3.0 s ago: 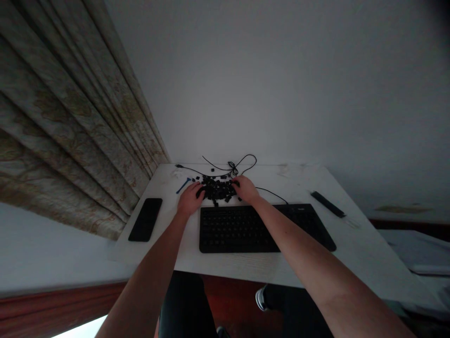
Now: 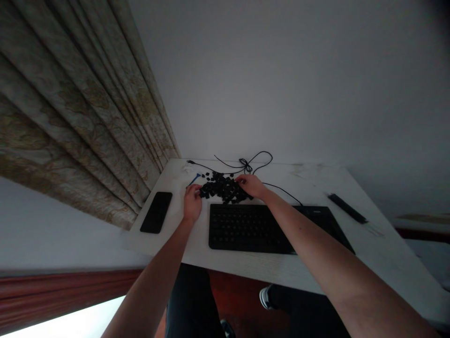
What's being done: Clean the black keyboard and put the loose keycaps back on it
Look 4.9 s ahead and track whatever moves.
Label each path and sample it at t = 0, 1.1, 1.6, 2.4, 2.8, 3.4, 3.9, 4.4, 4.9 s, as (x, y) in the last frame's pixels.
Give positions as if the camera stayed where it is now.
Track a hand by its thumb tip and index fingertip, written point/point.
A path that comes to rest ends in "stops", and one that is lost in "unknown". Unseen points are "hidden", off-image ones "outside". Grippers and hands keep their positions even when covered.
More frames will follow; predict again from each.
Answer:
black keycap: (199, 191) (202, 191) (202, 192) (202, 192) (202, 192) (203, 193) (204, 193) (253, 218) (224, 217)
black keycap: hidden hidden hidden hidden (234, 191) (250, 192) (258, 194) (257, 215) (254, 219)
left hand: (196, 197)/(203, 188) (200, 198)/(206, 189) (200, 199)/(206, 189) (201, 199)/(206, 189) (202, 198)/(206, 189) (203, 197)/(207, 189) (204, 195)/(206, 190) (251, 218)/(257, 216) (223, 224)/(229, 219)
right hand: (240, 185)/(234, 183) (231, 198)/(222, 193) (227, 198)/(221, 194) (226, 196)/(225, 192) (229, 193)/(237, 190) (248, 194)/(252, 196) (259, 198)/(263, 199) (252, 223)/(260, 222) (252, 225)/(249, 222)

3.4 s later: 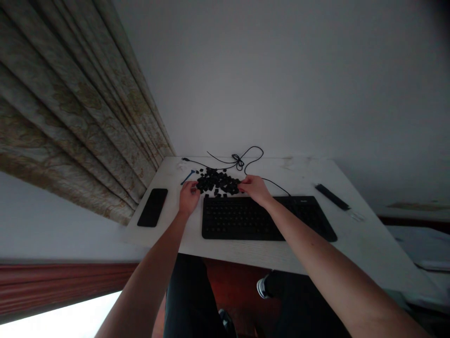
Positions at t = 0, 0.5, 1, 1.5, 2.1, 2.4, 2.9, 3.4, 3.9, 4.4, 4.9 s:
black keycap: (195, 187) (196, 187) (240, 206) (214, 206) hidden hidden hidden hidden hidden hidden hidden
black keycap: (240, 185) (248, 187) (245, 204) (242, 208) (225, 212) (215, 214) (214, 213) (213, 214) (212, 213) (213, 214) (215, 206)
left hand: (197, 191)/(200, 184) (197, 189)/(199, 185) (239, 207)/(244, 206) (214, 214)/(219, 209) (216, 222)/(217, 210) (214, 222)/(216, 214) (212, 219)/(212, 214) (213, 219)/(214, 214) (211, 219)/(212, 214) (213, 220)/(213, 214) (210, 215)/(210, 208)
right hand: (238, 186)/(242, 188) (249, 190)/(252, 191) (240, 212)/(247, 211) (241, 214)/(238, 211) (224, 217)/(222, 214) (215, 221)/(213, 216) (216, 220)/(214, 213) (211, 219)/(213, 218) (214, 220)/(211, 213) (213, 220)/(212, 217) (215, 209)/(215, 207)

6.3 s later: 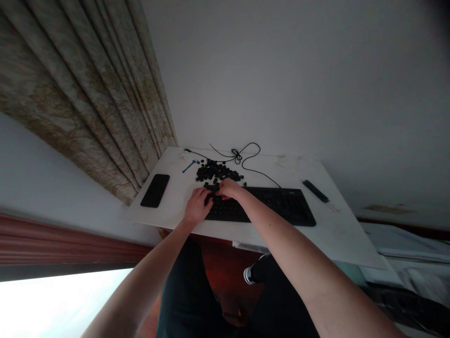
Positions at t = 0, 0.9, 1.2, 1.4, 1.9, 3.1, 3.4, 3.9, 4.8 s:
black keycap: hidden hidden hidden (220, 172) (223, 173) (231, 175) (242, 188) (241, 195) (226, 193)
left hand: (210, 200)/(213, 194) (199, 194)/(204, 190) (201, 193)/(204, 191) (202, 193)/(205, 191) (203, 194)/(205, 191) (209, 207)/(216, 202) (216, 206)/(220, 203) (222, 209)/(223, 202) (222, 208)/(224, 201)
right hand: (216, 196)/(218, 194) (225, 176)/(225, 173) (222, 175)/(220, 173) (222, 174)/(222, 174) (224, 174)/(222, 174) (229, 176)/(230, 175) (239, 191)/(240, 189) (239, 199)/(240, 196) (228, 201)/(225, 197)

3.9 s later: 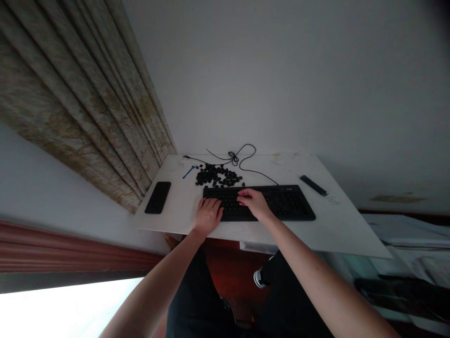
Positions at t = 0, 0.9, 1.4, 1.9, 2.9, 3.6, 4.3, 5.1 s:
black keycap: (238, 194) (224, 194) (222, 193) (225, 197) hidden hidden hidden hidden
black keycap: hidden hidden hidden hidden hidden hidden (230, 175) (266, 179)
left hand: (221, 209)/(222, 203) (221, 209)/(223, 202) (221, 209)/(222, 202) (221, 209)/(223, 202) (221, 210)/(223, 203) (224, 207)/(226, 200) (213, 196)/(214, 194) (210, 199)/(216, 193)
right hand: (237, 199)/(237, 196) (227, 201)/(223, 198) (225, 201)/(222, 197) (224, 202)/(226, 199) (243, 189)/(246, 192) (244, 188)/(244, 190) (230, 179)/(229, 178) (266, 180)/(263, 180)

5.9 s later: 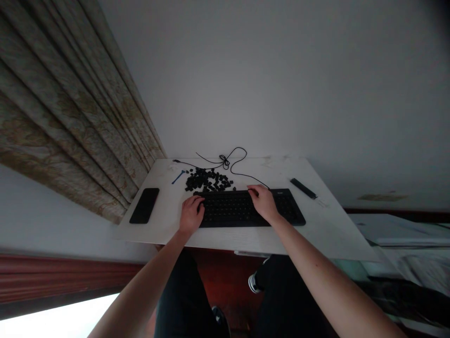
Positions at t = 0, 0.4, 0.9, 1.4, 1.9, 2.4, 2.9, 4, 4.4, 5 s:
black keycap: (249, 189) (234, 181) hidden hidden hidden hidden hidden hidden hidden hidden
black keycap: hidden hidden hidden (206, 181) (219, 172) (222, 175) (223, 174) (249, 196) stops
left hand: (201, 205)/(205, 200) (199, 204)/(203, 199) (198, 204)/(201, 199) (197, 204)/(201, 199) (198, 204)/(201, 199) (198, 204)/(201, 199) (197, 204)/(201, 199) (213, 220)/(220, 216) (226, 216)/(227, 208) (224, 215)/(223, 205)
right hand: (250, 190)/(245, 189) (235, 180)/(233, 182) (215, 180)/(214, 180) (208, 184)/(205, 183) (221, 175)/(217, 173) (221, 178)/(222, 176) (222, 175)/(223, 176) (250, 197)/(247, 197) stops

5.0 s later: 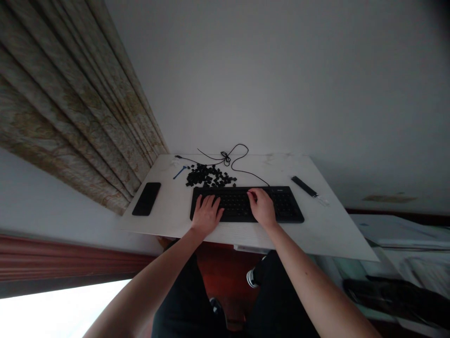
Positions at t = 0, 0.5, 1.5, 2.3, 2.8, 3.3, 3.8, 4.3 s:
black keycap: (249, 192) (250, 191) (231, 192) (231, 192) (231, 191) (231, 194) (232, 194) (232, 189)
left hand: (222, 210)/(222, 200) (226, 208)/(223, 199) (227, 208)/(229, 200) (227, 208)/(229, 199) (227, 208)/(229, 203) (226, 210)/(227, 211) stops
right hand: (249, 193)/(247, 193) (250, 193)/(248, 192) (230, 195)/(230, 196) (234, 196)/(230, 195) (235, 196)/(230, 195) (232, 200)/(229, 196) (232, 200)/(230, 196) (232, 195)/(229, 189)

